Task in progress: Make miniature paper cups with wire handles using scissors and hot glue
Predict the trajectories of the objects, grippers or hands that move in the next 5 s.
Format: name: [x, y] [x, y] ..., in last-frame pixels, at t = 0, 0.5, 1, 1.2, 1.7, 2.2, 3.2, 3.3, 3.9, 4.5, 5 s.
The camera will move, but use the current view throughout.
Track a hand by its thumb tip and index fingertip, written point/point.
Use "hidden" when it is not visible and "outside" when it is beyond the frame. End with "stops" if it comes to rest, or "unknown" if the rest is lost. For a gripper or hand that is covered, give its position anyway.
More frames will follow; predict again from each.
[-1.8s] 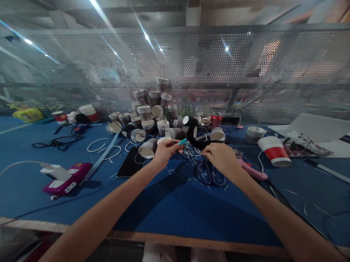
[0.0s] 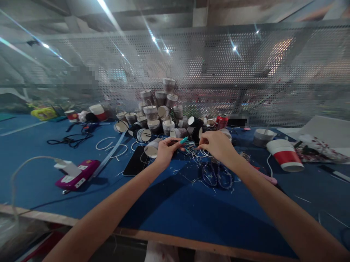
thin dark wire: [186, 143] [187, 142] [184, 143] [184, 145] [184, 144] [185, 139] [191, 132] [192, 134] [187, 139] stops
left hand: [184, 141]/[183, 140] [184, 141]/[182, 140] [182, 140]/[183, 137] [181, 139]/[182, 132] [178, 137]/[183, 133] [183, 136]/[182, 137] [188, 125]/[190, 129] [189, 126]/[190, 131] [187, 136]/[187, 139] [184, 136]/[186, 138] [185, 135]/[189, 136]
right hand: [199, 146]/[200, 146] [202, 147]/[204, 147] [199, 147]/[202, 149] [197, 148]/[200, 150] [197, 146]/[199, 151] [196, 150]/[198, 155] [199, 145]/[200, 147] [200, 146]/[201, 149] [203, 147]/[203, 149] [200, 145]/[201, 147] [201, 144]/[201, 147]

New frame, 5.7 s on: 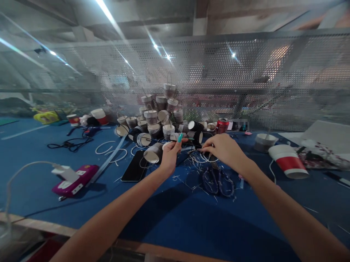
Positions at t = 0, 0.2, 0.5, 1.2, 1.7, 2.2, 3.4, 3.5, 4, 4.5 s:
left hand: [183, 140]/[186, 144] [182, 140]/[185, 145] [182, 140]/[186, 142] [180, 139]/[186, 139] [180, 138]/[185, 140] [181, 139]/[184, 140] [182, 139]/[188, 141] [182, 140]/[188, 140] [182, 139]/[184, 136] [182, 139]/[186, 138]

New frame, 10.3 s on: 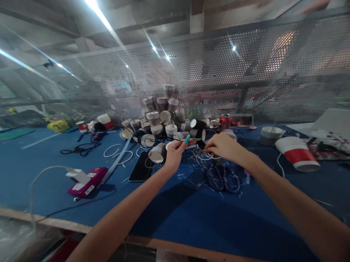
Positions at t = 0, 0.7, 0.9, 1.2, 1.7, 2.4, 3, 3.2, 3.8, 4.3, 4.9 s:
right hand: [206, 150]/[205, 154] [208, 152]/[212, 151] [207, 152]/[213, 151] [205, 150]/[209, 152] [207, 152]/[213, 151] [208, 154]/[214, 153] [208, 150]/[209, 152] [208, 154]/[212, 153] [208, 149]/[208, 151] [207, 153]/[212, 152] [208, 150]/[209, 152]

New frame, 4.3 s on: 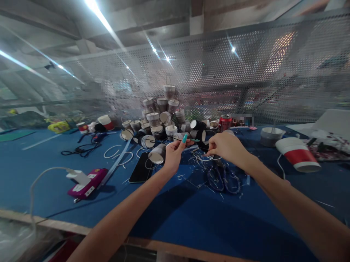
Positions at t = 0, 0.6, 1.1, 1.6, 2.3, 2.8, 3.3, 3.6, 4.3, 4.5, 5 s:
right hand: [207, 154]/[213, 153] [208, 151]/[210, 152] [207, 152]/[211, 152] [210, 150]/[211, 151] [206, 150]/[212, 151] [206, 152]/[208, 152] [203, 152]/[208, 151] [202, 149]/[203, 150] [203, 148]/[207, 149] [204, 149]/[204, 151] [204, 152]/[209, 151]

